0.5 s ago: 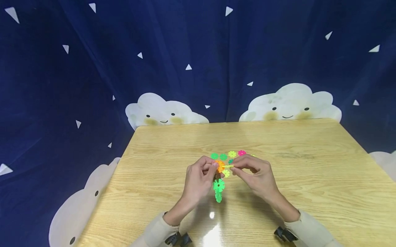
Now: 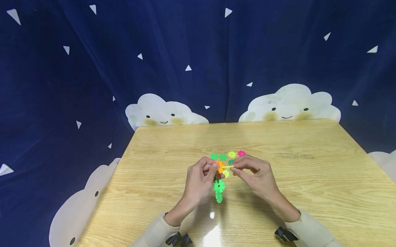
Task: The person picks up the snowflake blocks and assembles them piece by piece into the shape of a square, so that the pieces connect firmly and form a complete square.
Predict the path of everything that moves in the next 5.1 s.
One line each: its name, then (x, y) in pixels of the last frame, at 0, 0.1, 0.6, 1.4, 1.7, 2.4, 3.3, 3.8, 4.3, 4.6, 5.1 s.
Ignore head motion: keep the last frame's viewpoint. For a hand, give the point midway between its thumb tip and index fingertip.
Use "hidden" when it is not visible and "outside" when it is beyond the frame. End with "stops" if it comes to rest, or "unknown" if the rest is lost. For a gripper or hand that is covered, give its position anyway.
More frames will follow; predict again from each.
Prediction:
green, brown and orange snowflake block assembly: (220, 180) (220, 180) (221, 180) (219, 179) (219, 178) (217, 179) (207, 176) (208, 177) (210, 177) (211, 177) (213, 178)
yellow snowflake block: (229, 167) (229, 167) (230, 167) (228, 167) (228, 167) (226, 167) (214, 165) (214, 165) (216, 164) stops
yellow snowflake block: hidden hidden hidden hidden hidden hidden (251, 159) (252, 160) (254, 162) (253, 165) (239, 167)
left hand: (220, 166) (221, 166) (222, 166) (222, 165) (221, 165) (218, 165) (207, 165) (208, 164) (213, 161) (214, 162) (215, 163)
right hand: (234, 171) (234, 171) (235, 170) (234, 169) (234, 170) (232, 166) (253, 157) (252, 161) (254, 163) (253, 166) (242, 166)

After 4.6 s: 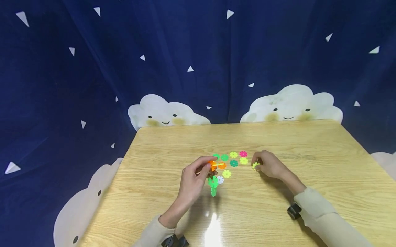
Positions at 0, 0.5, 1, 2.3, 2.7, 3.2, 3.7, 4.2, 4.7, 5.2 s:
green, brown and orange snowflake block assembly: (213, 177) (215, 178) (217, 178) (220, 178) (221, 178) (221, 178) (224, 176) (222, 177) (217, 180) (215, 185)
yellow snowflake block: (255, 165) (241, 167) (236, 163) (233, 163) (232, 164) (230, 165) (233, 162) (232, 163) (228, 166) (225, 168)
left hand: (216, 161) (217, 162) (219, 163) (225, 165) (225, 165) (223, 166) (227, 164) (227, 164) (226, 160) (224, 167)
right hand: (254, 167) (244, 166) (240, 162) (238, 163) (236, 164) (234, 165) (237, 163) (236, 163) (233, 165) (228, 167)

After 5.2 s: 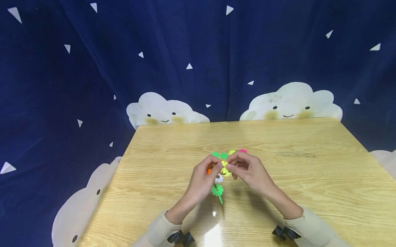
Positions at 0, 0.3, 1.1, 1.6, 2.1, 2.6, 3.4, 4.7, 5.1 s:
green, brown and orange snowflake block assembly: (215, 184) (215, 185) (215, 182) (208, 180) (206, 180) (208, 180) stops
yellow snowflake block: (225, 167) (225, 168) (224, 163) (217, 162) (215, 162) (218, 162) (219, 164) stops
yellow snowflake block: hidden hidden hidden (243, 159) (243, 159) (245, 161) (250, 166) (232, 161) (232, 161)
left hand: (224, 166) (224, 166) (225, 162) (218, 161) (215, 161) (217, 161) (218, 163) stops
right hand: (228, 166) (228, 167) (235, 158) (245, 149) (245, 158) (245, 162) (249, 169) (236, 159) (236, 159)

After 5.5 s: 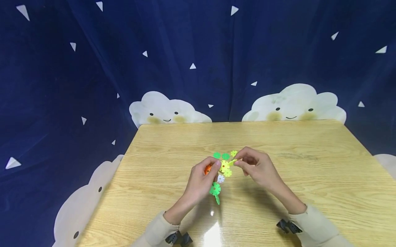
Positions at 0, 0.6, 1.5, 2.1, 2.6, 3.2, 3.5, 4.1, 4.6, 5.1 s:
yellow snowflake block: (225, 166) (225, 167) (226, 168) (223, 170) (221, 174) (216, 173) stops
yellow snowflake block: (232, 162) (232, 163) (232, 164) (229, 164) (225, 167) (219, 164) stops
right hand: (236, 162) (236, 164) (236, 165) (232, 164) (227, 166) (227, 159) (230, 169) (228, 175) (233, 175) (230, 178)

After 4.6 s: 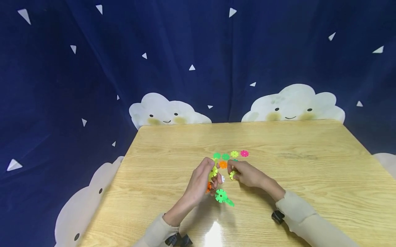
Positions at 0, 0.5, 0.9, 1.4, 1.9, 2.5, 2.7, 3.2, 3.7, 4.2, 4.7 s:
green, brown and orange snowflake block assembly: (215, 189) (215, 189) (215, 188) (214, 189) (213, 190) (212, 192) (213, 192) (217, 196) (215, 198) (211, 196) (209, 195)
yellow snowflake block: hidden hidden hidden hidden hidden hidden hidden (214, 189) (211, 191) (206, 189) (204, 188)
yellow snowflake block: (213, 172) (214, 173) (214, 172) (212, 173) (215, 175) (215, 176) (216, 176) (217, 180) (213, 182) (208, 180) (206, 178)
yellow snowflake block: (215, 163) (217, 164) (217, 164) (215, 164) (219, 164) hidden hidden hidden (212, 171) (207, 170) (204, 169)
yellow snowflake block: (233, 175) (229, 177) (227, 163) (225, 158) (225, 158) (223, 161) (223, 161) (222, 164) (213, 165) (207, 162) (205, 162)
left hand: (218, 165) (219, 166) (219, 166) (217, 167) (220, 169) (220, 170) (221, 170) (223, 171) (215, 163) (209, 163) (206, 163)
right hand: (233, 175) (230, 178) (230, 163) (229, 156) (228, 155) (227, 160) (226, 160) (223, 161) (213, 161) (221, 157) (225, 166)

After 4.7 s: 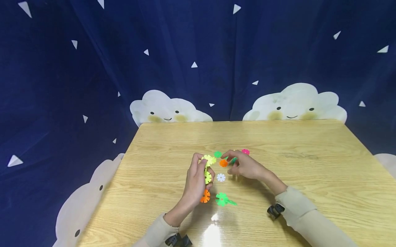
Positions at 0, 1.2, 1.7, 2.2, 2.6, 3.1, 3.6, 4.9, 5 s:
green, brown and orange snowflake block assembly: (211, 194) (212, 194) (213, 194) (213, 193) (213, 193) (214, 193) (215, 194) (230, 198) (229, 198)
yellow snowflake block: (206, 187) (207, 187) (208, 186) (207, 185) (208, 185) (209, 185) (210, 186) (223, 194) (222, 194)
yellow snowflake block: (207, 177) (208, 178) (210, 177) (209, 176) (209, 176) (210, 176) (212, 176) (218, 184) (218, 184)
yellow snowflake block: (206, 168) (208, 169) (208, 168) (208, 167) (208, 167) (209, 167) (210, 168) (214, 176) (214, 175)
white snowflake block: (221, 178) (223, 177) (222, 184) (222, 167) (223, 158) (222, 158) (220, 159) hidden hidden
left hand: (208, 161) (209, 162) (210, 161) (210, 161) (210, 160) (211, 160) (214, 163) (222, 161) (221, 162)
right hand: (227, 165) (221, 181) (223, 183) (224, 167) (226, 158) (224, 159) (223, 161) (220, 163) (219, 162)

